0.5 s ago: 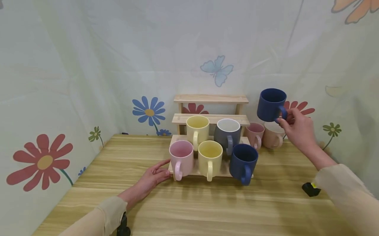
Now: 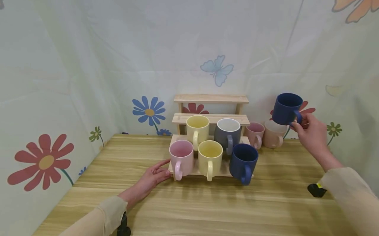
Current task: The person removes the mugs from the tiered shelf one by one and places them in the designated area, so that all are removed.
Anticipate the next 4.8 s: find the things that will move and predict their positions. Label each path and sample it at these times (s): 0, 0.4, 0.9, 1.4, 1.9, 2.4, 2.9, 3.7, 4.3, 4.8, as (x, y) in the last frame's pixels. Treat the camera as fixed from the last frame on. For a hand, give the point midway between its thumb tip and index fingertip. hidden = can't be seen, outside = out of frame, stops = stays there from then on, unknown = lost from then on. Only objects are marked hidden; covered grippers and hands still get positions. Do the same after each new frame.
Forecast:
dark blue mug: (287, 109) (301, 111) (308, 121) (303, 133) (301, 140) (300, 141) (299, 141) (294, 136) stops
right hand: (290, 121) (301, 124) (306, 133) (304, 143) (303, 149) (303, 149) (306, 146) (301, 140) stops

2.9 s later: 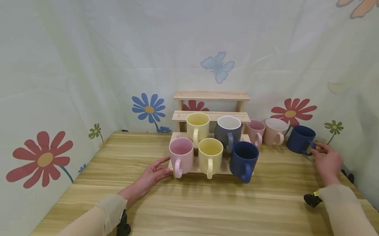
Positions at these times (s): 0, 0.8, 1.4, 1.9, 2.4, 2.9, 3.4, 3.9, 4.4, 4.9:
dark blue mug: (301, 139) (293, 134) stops
right hand: (307, 144) (303, 138) (303, 138) (303, 138) (298, 126) (274, 120) (246, 123) (213, 133) (196, 139) (190, 139)

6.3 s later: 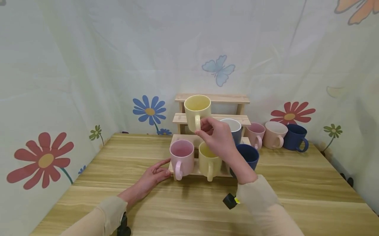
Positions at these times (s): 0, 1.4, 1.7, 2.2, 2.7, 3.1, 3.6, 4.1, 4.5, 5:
pale yellow mug: (198, 113) (268, 113) (274, 121) (273, 132) (274, 140) (271, 148) (267, 153) stops
right hand: (193, 130) (262, 132) (268, 139) (269, 148) (269, 154) (268, 160) (264, 165) stops

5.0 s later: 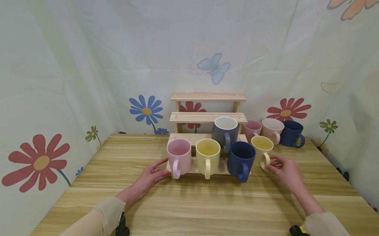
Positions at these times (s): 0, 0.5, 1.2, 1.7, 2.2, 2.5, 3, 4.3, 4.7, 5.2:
gray mug with white interior: (225, 132) (225, 132) (225, 132) (225, 132) (225, 132) (225, 132) (225, 132) (225, 131) (225, 130) (224, 122)
right hand: (261, 160) (261, 161) (262, 147) (251, 138) (236, 136) (230, 137) (223, 140) (222, 142) (223, 140) (224, 134)

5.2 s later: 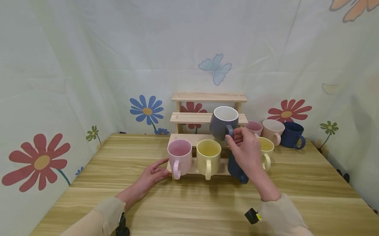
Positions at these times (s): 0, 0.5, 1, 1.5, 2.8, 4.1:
gray mug with white interior: (224, 123) (233, 114) (248, 113) (271, 118) (291, 138) (287, 153)
right hand: (225, 134) (234, 128) (252, 127) (275, 133) (294, 151) (292, 164)

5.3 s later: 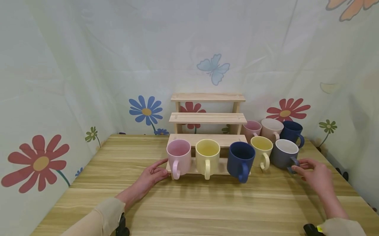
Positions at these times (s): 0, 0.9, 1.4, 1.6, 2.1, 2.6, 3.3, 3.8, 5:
right hand: (288, 163) (289, 163) (290, 158) (291, 154) (282, 144) (260, 142) (217, 153) (191, 167) (174, 172)

